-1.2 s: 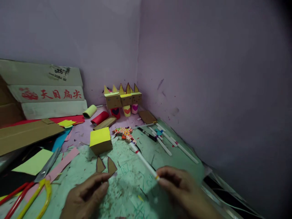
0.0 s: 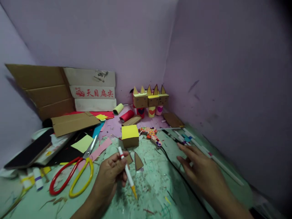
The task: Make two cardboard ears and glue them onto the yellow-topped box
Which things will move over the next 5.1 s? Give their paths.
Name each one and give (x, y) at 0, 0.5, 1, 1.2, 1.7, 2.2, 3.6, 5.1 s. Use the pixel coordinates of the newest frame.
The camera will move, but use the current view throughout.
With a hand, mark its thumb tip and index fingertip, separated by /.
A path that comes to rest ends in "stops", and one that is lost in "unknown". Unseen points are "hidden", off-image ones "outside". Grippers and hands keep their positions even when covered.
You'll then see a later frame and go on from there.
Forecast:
pointed cardboard ear: (129, 159) (129, 159) (127, 158) (130, 160) (136, 166) (134, 163) stops
white marker with yellow tip and red band: (127, 172) (142, 164) (154, 147) (151, 149) (151, 155) (173, 148) (157, 158) (156, 166)
small white marker cap: (169, 166) (183, 149) stops
left hand: (129, 158)/(128, 155) (125, 160)/(125, 162) (126, 158)/(124, 164) (129, 166)/(127, 168) (137, 174)/(135, 176) (137, 169)/(138, 169) (136, 167)/(138, 166) (137, 166)/(138, 165)
right hand: (179, 155)/(175, 146) (137, 166)/(140, 164) (144, 145)/(144, 144) (140, 153)/(143, 146) (139, 161)/(145, 156) (169, 144)/(162, 146) (150, 157)/(144, 158) (150, 167)/(145, 167)

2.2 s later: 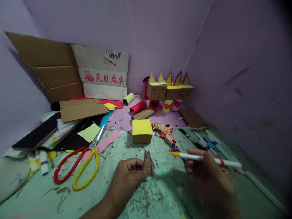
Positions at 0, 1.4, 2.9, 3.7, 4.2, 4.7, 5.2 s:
white marker with yellow tip and red band: (206, 159) (179, 166) (178, 176) (178, 170) (176, 173) (179, 169) (179, 168)
left hand: (151, 173)/(151, 173) (150, 171)/(151, 168) (151, 170)/(151, 167) (150, 171)/(151, 168) (151, 171)/(152, 167) (149, 171)/(152, 166) (149, 170)/(153, 165)
right hand: (201, 153)/(187, 151) (168, 163)/(161, 162) (168, 175)/(162, 175) (167, 169)/(162, 167) (165, 169)/(159, 168) (166, 163)/(161, 163) (167, 163)/(162, 163)

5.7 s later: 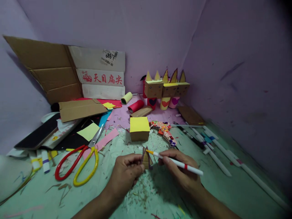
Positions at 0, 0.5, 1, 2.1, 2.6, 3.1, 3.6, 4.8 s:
white marker with yellow tip and red band: (175, 162) (176, 162) (175, 161) (176, 161) (172, 170) (172, 162) (173, 166) (172, 163)
left hand: (147, 165)/(151, 161) (146, 166)/(150, 162) (147, 166)/(151, 163) (145, 163)/(148, 161) (145, 162)/(146, 161) (147, 162)/(147, 158) (146, 163)/(147, 160) (142, 170)/(149, 162)
right hand: (162, 159)/(158, 160) (163, 157)/(159, 161) (163, 156)/(161, 165) (162, 157)/(161, 154) (162, 165)/(158, 167) (163, 162)/(159, 161) (163, 163)/(160, 164) (162, 160)/(159, 159)

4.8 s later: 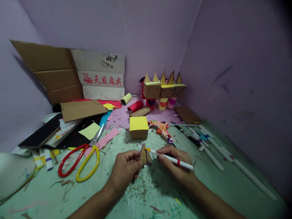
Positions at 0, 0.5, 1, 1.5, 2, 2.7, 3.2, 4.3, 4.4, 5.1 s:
white marker with yellow tip and red band: (169, 158) (169, 162) (169, 161) (169, 156) (172, 153) (178, 156) (169, 155) (168, 159) stops
right hand: (160, 155)/(157, 155) (159, 159)/(157, 160) (160, 157)/(159, 159) (162, 156)/(161, 159) (164, 151)/(163, 153) (162, 152)/(162, 149) (155, 150)/(156, 155) (153, 156)/(152, 158) stops

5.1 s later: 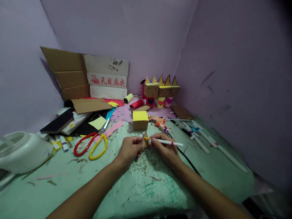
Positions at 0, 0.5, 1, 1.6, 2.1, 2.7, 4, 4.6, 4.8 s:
white marker with yellow tip and red band: (164, 142) (167, 139) (165, 142) (166, 143) (166, 142) (165, 143) (169, 139) (164, 142) (163, 144)
right hand: (152, 140)/(151, 142) (155, 136)/(153, 136) (153, 140)/(153, 144) (154, 141)/(154, 145) (154, 139)/(153, 140) (153, 140)/(152, 142) (156, 135)/(154, 135) (152, 140)/(150, 143) (151, 141)/(150, 145)

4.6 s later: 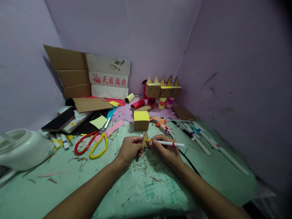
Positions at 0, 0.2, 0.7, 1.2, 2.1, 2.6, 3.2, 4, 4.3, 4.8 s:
left hand: (144, 147)/(149, 142) (144, 147)/(148, 141) (144, 142)/(145, 142) (143, 140)/(143, 141) (143, 141)/(143, 143) stops
right hand: (153, 141)/(151, 143) (152, 142)/(151, 145) (154, 141)/(153, 144) (154, 142)/(152, 145) (149, 146)/(150, 150) (151, 145)/(151, 149) (151, 146)/(151, 150) (153, 143)/(152, 146) stops

